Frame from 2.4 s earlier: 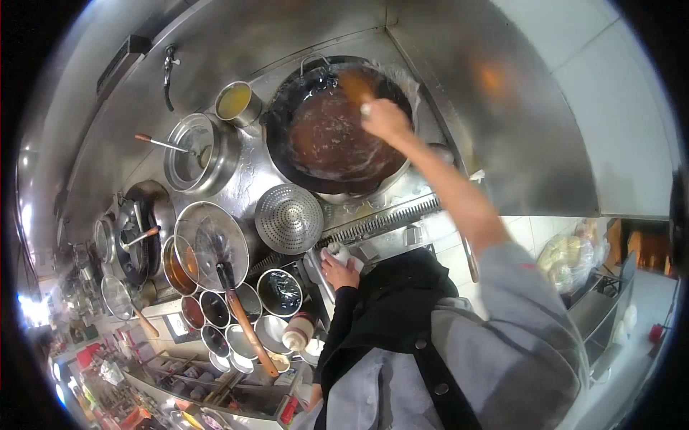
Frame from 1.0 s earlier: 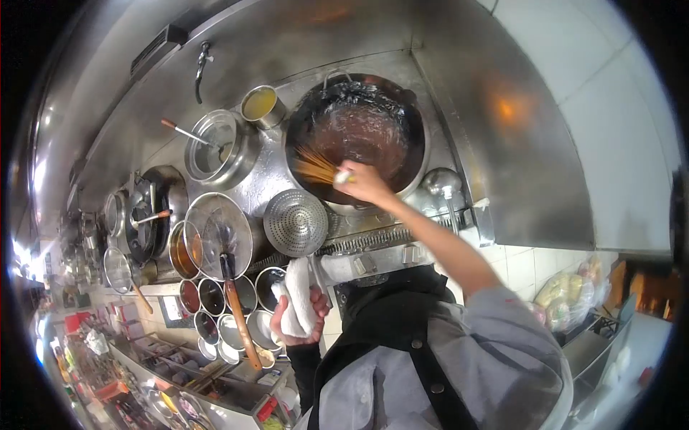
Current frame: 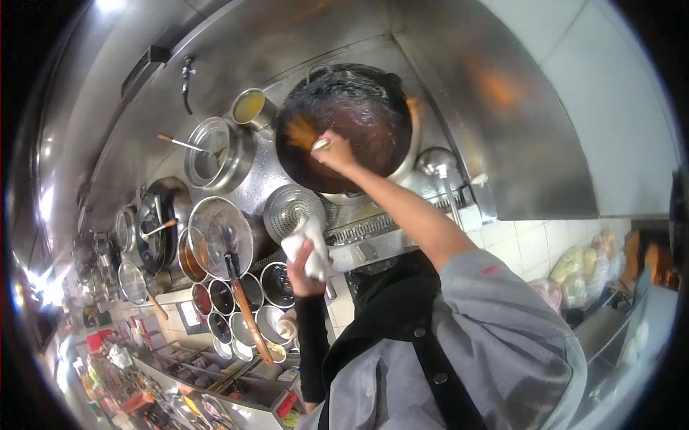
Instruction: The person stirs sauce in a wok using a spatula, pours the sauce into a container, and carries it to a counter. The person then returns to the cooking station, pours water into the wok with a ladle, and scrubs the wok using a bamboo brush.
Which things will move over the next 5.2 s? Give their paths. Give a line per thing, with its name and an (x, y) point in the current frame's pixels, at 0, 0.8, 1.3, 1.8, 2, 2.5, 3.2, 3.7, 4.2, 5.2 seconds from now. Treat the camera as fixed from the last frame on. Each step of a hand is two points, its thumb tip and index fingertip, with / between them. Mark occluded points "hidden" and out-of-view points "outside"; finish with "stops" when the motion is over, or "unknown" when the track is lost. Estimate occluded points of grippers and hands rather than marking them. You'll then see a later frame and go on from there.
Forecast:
large black wok: (344, 129) (342, 137) (334, 145) (341, 128) (352, 121) (333, 142) (343, 128) stops
bamboo wok brush: (308, 138) (411, 133) (374, 186) (359, 185) (365, 182) (394, 170) (424, 193) stops
white cloth: (309, 247) (355, 202) (336, 220) (323, 214) (326, 215) (312, 222) (351, 247) (339, 250) (342, 257) (342, 257)
long steel ladle: (447, 190) (447, 190) (447, 190) (447, 190) (447, 190) (447, 190) (457, 204) (315, 186) (203, 158) (300, 216)
left hand: (305, 244)/(309, 235) (345, 189)/(351, 191) (328, 205)/(325, 217) (325, 202)/(315, 214) (336, 206)/(316, 207) (309, 203)/(305, 208) (349, 240)/(337, 233) (347, 258)/(316, 250) (331, 331)/(319, 319) (293, 361)/(285, 338)
right hand: (315, 151)/(322, 140) (431, 171)/(440, 151) (401, 197)/(401, 186) (390, 195)/(390, 188) (403, 199)/(398, 188) (438, 199)/(434, 183) (466, 263)/(472, 268) (358, 270)/(364, 271) (216, 175)/(219, 178) (315, 247)/(314, 250)

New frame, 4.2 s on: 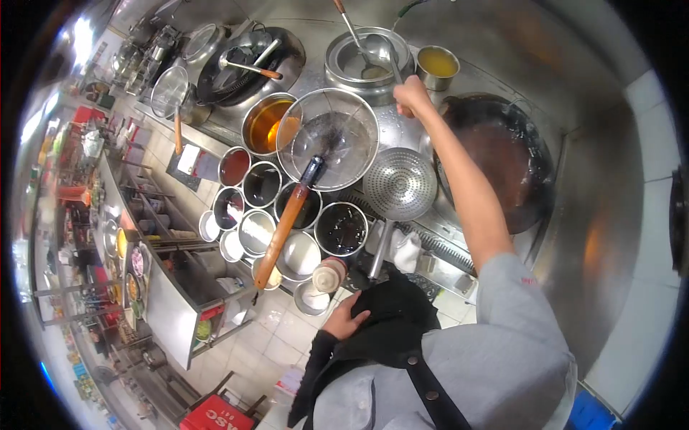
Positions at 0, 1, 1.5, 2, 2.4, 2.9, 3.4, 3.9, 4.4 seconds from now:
long steel ladle: (392, 64) (479, 225) (561, 279) (454, 126) (386, 73) (453, 54) (588, 266) (549, 255) (412, 82)
left hand: (368, 313)/(358, 292) (339, 331)/(352, 304) (345, 344)/(361, 321) (371, 324)/(383, 299) (360, 316)/(359, 292) (382, 314)/(384, 288) (388, 347)/(402, 327) (372, 357)/(380, 344) (356, 330)/(358, 315)
right hand: (397, 92)/(397, 97) (481, 264)/(474, 264) (544, 282)/(543, 288) (452, 204)/(450, 201) (392, 103)/(396, 106) (469, 64)/(473, 70) (546, 314)/(560, 306) (508, 319)/(517, 309) (419, 117)/(418, 117)

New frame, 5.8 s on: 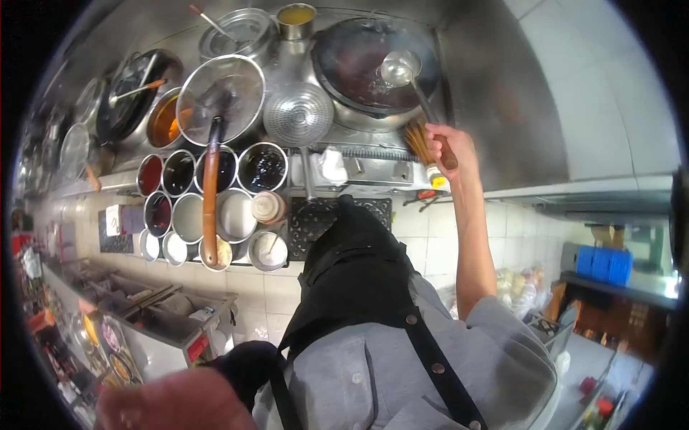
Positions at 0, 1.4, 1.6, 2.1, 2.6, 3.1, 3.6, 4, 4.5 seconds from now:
large black wok: (376, 67) (376, 67) (376, 67) (376, 67) (376, 67) (376, 67) (374, 70) (363, 77) (366, 65)
bamboo wok brush: (423, 153) (466, 97) (396, 84) (396, 63) (401, 59) (415, 96) (451, 90) (418, 95) (391, 102)
white cloth: (333, 166) (333, 166) (333, 166) (333, 157) (334, 162) (360, 128) (375, 118) (345, 125) (332, 109)
long steel ladle: (418, 95) (445, 152) stops
right hand: (432, 124)/(431, 128) (480, 113)/(485, 99) (409, 77)/(409, 69) (402, 71)/(404, 64) (410, 70)/(411, 61) (442, 98)/(438, 88) (469, 106)/(476, 103) (452, 113)/(451, 107) (427, 107)/(421, 107)

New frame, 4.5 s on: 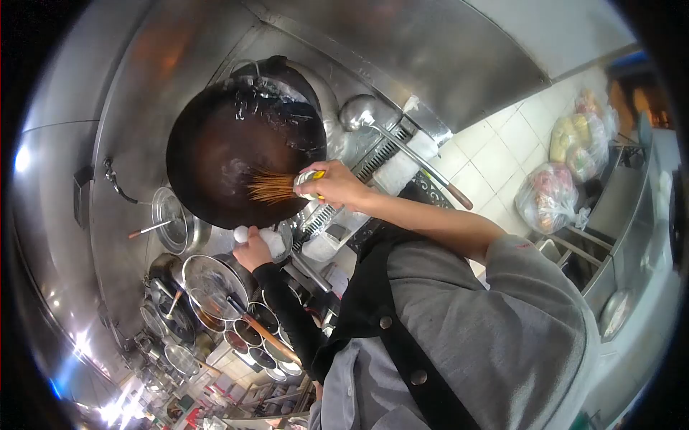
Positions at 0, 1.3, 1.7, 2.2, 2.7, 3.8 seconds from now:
large black wok: (247, 153) (257, 141) stops
bamboo wok brush: (285, 186) (251, 153) (248, 175) (248, 138) (260, 92) (369, 156)
white cloth: (264, 241) (297, 196) (315, 248) (313, 247) (318, 251) (318, 251)
left hand: (250, 228)/(249, 240) (275, 190)/(282, 190) (314, 242)/(303, 248) (327, 249)/(297, 258) (304, 216)/(277, 192) (375, 305)/(363, 290)
right hand: (298, 192)/(301, 181) (265, 159)/(259, 145) (264, 176)/(251, 163) (252, 142)/(243, 129) (280, 125)/(267, 109) (402, 208)/(401, 197)

